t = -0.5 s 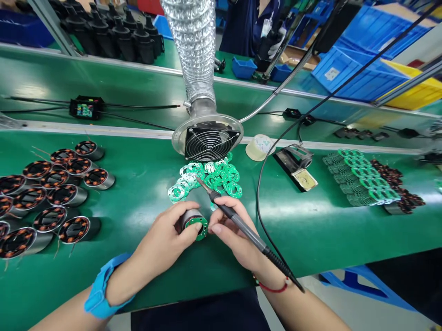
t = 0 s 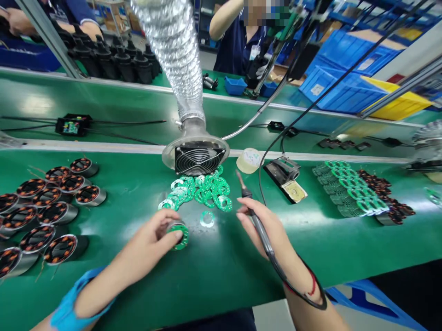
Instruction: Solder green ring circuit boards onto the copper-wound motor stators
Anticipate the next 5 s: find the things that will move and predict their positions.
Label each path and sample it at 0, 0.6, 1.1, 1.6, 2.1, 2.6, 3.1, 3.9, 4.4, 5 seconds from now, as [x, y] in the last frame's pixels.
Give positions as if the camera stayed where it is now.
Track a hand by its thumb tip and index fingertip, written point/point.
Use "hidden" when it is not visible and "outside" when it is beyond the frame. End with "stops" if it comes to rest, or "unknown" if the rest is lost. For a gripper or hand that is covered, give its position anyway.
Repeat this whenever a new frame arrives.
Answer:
soldering iron: [260, 228] [270, 201] [288, 213] [278, 238] [209, 226] [250, 243] [248, 233] [250, 235] [243, 248] [242, 257]
motor stator with green ring board: [178, 235] [164, 129] [143, 131] stops
copper-wound motor stator: [84, 167] [84, 167] [84, 167] [141, 211] [173, 235] [183, 227] stops
left hand: [181, 228]/[180, 219] [164, 123]/[158, 123] [90, 145]/[79, 150] [144, 219]/[147, 219] [173, 243]/[177, 225] [185, 232]/[190, 216] stops
right hand: [238, 212]/[233, 201] [257, 187]/[252, 180] [269, 201]/[266, 186] [251, 220]/[244, 216] [205, 221]/[196, 211] [229, 234]/[225, 228] [229, 229]/[228, 227] [228, 230]/[227, 227] [225, 234]/[217, 219] [223, 246]/[219, 241]

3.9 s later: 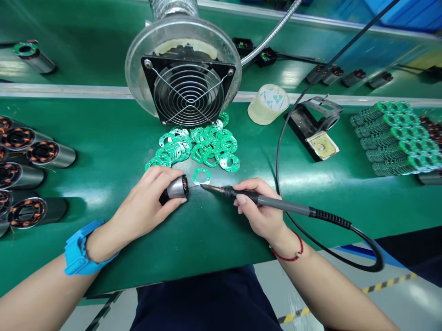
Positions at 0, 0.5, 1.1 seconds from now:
soldering iron: [264, 200] [254, 215] [253, 226]
right hand: [235, 193]/[233, 191] [230, 198]/[219, 180] [228, 212]/[221, 208]

